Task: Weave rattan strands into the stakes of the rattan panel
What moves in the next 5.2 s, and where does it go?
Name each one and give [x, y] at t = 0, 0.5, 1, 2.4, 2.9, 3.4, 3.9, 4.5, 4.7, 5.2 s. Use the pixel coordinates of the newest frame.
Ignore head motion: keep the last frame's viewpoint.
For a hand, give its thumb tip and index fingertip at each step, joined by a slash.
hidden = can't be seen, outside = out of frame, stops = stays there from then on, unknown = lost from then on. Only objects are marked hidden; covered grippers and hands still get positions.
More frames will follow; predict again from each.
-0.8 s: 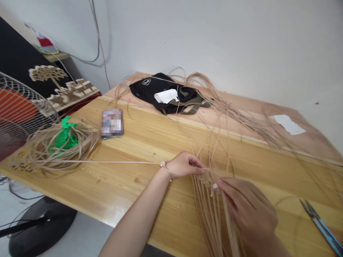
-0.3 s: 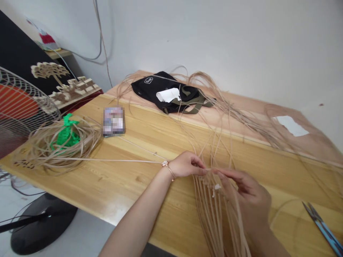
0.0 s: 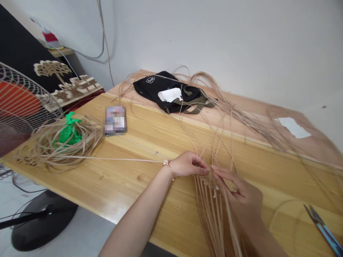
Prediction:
right hand: [217, 178]/[214, 172] [217, 185]/[212, 182] [219, 189]/[206, 181] [233, 183]/[230, 179] [210, 180]/[217, 192] [211, 183]/[209, 186] [212, 183]/[212, 189] [210, 178]/[207, 178] [210, 176]/[208, 178] [212, 173]/[212, 181]

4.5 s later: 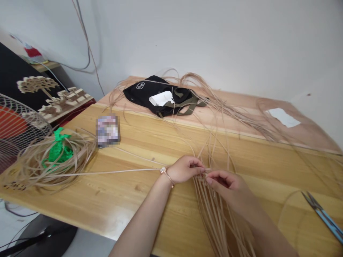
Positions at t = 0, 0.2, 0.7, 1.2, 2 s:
right hand: [208, 179]/[205, 179] [208, 177]/[206, 179] [209, 174]/[211, 181] [210, 174]/[211, 181] [209, 177]/[213, 193]

